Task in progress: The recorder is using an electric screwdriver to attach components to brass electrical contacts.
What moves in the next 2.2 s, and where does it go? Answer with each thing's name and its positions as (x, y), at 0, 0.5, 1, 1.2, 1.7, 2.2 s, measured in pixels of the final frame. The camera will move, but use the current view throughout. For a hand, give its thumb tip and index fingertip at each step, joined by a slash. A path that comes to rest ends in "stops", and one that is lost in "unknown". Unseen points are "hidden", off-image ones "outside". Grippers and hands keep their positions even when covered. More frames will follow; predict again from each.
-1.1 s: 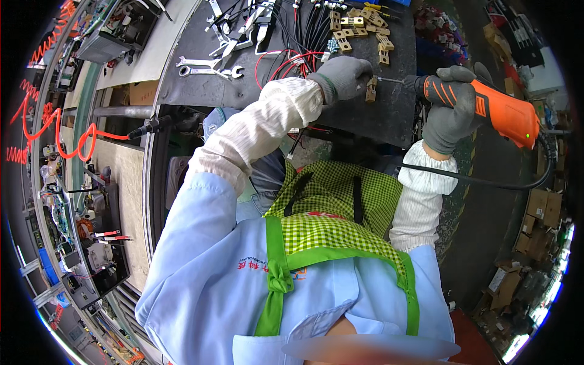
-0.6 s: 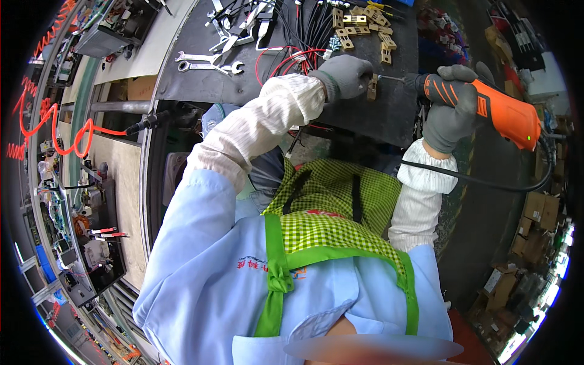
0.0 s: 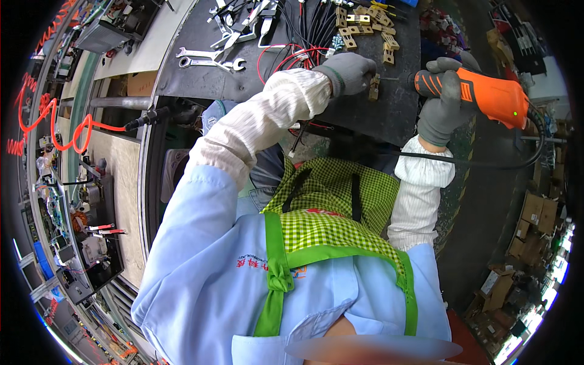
orange electric screwdriver: (473, 92) (460, 71) (458, 53) (456, 47) (455, 43) (444, 32)
left hand: (367, 77)/(369, 72) (364, 79)/(368, 74) (366, 78)/(371, 73) (366, 78)/(372, 74) (368, 81)/(373, 69) (374, 106)/(376, 76)
right hand: (450, 75)/(461, 55) (425, 56)/(439, 44) (428, 41)/(437, 34) (426, 41)/(435, 30) (426, 36)/(427, 34) (408, 33)/(419, 34)

